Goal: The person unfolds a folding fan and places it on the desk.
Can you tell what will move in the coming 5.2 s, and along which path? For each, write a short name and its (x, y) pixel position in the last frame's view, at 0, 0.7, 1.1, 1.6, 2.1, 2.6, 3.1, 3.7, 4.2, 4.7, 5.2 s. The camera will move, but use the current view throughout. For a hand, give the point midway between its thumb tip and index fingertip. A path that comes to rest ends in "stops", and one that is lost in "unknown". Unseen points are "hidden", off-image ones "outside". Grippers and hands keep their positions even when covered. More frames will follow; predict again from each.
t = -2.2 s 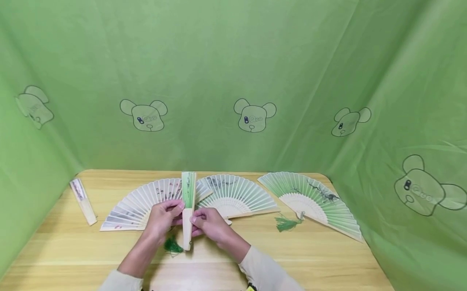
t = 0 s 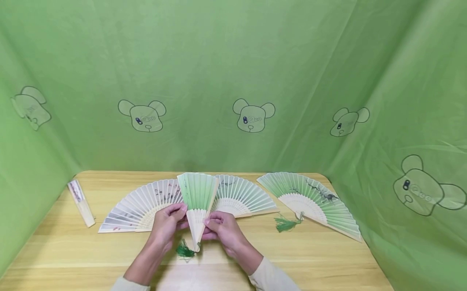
green folding fan with tassel: (198, 205) (200, 202) (201, 200) (202, 199) (203, 198) (204, 197) (206, 195) (208, 194) (209, 190) stops
left hand: (199, 204) (199, 206) (198, 206) (197, 208) (197, 209) (196, 209) (197, 210) (194, 211) (192, 210) (190, 210) (188, 209)
right hand: (215, 220) (221, 218) (223, 216) (226, 215) (228, 215) (232, 214) (236, 211) (241, 212) (245, 210) stops

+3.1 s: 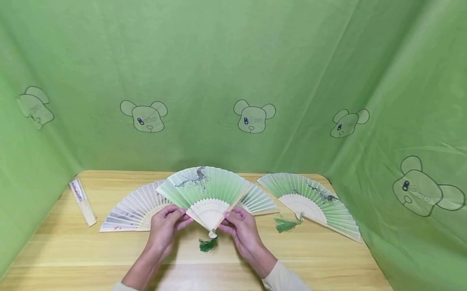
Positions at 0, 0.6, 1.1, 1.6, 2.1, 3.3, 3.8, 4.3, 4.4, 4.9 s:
green folding fan with tassel: (207, 195) (209, 193) (210, 190) (211, 188) (209, 188) (228, 187) (247, 186) (266, 193) (271, 194) (286, 204)
left hand: (197, 210) (195, 210) (193, 209) (191, 209) (189, 208) (208, 205) (225, 206) (243, 207) (248, 206) (262, 208)
right hand: (236, 211) (241, 212) (245, 210) (247, 210) (247, 209) (266, 211) (283, 215) (299, 221) (303, 223) (318, 233)

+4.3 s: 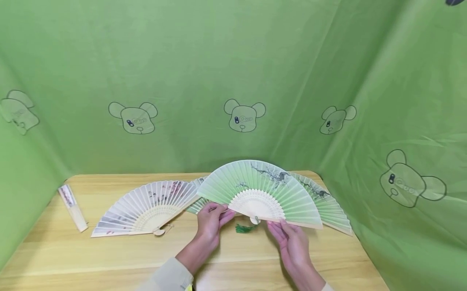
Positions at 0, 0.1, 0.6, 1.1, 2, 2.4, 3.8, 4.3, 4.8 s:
green folding fan with tassel: (259, 191) (264, 192) (279, 201) (288, 208) (303, 224) (303, 228) (298, 235) (298, 240) (297, 241)
left hand: (237, 205) (242, 204) (255, 206) (265, 210) (278, 228) (279, 234) (270, 243) (270, 249) (269, 251)
right hand: (292, 218) (296, 219) (311, 228) (322, 239) (338, 253) (339, 257) (345, 263) (347, 269) (350, 271)

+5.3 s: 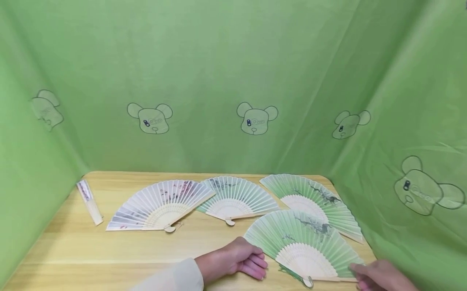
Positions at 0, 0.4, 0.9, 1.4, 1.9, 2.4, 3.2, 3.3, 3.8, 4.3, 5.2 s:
left hand: (275, 254) (269, 252) (254, 241) (237, 233) (216, 218) (202, 211) (167, 200) (163, 199) (150, 194) (134, 187) (112, 181)
right hand: (364, 272) (359, 255) (333, 231) (305, 218) (283, 212) (259, 204) (218, 198) (213, 198) (193, 200) (172, 206) (152, 205)

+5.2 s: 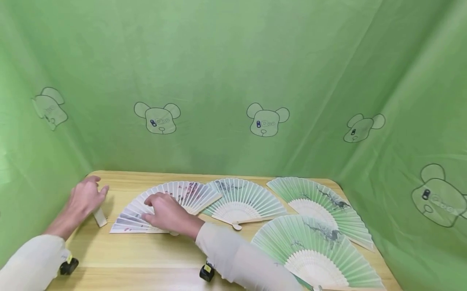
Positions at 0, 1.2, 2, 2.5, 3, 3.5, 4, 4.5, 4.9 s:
white and gray-purple folding fan: (97, 212) (94, 202) (91, 208) (90, 216) (100, 212) (110, 217) (115, 219) (114, 218) (122, 216)
left hand: (116, 181) (105, 198) (107, 200) (107, 204) (114, 203) (123, 205) (124, 205) (126, 201) (127, 198)
right hand: (157, 208) (133, 209) (118, 218) (116, 224) (117, 224) (124, 218) (127, 219) (129, 218) (134, 215)

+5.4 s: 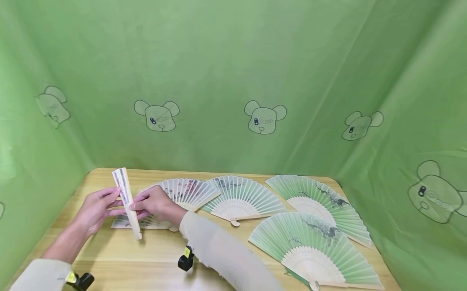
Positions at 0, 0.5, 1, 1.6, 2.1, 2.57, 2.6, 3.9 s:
white and gray-purple folding fan: (128, 201) (138, 197) (150, 196) (161, 195) (168, 196) (176, 196) (176, 196) (194, 209)
left hand: (137, 189) (146, 185) (156, 184) (164, 184) (169, 186) (174, 187) (175, 187) (194, 200)
right hand: (144, 206) (154, 202) (166, 201) (178, 202) (187, 202) (196, 203) (197, 203) (213, 216)

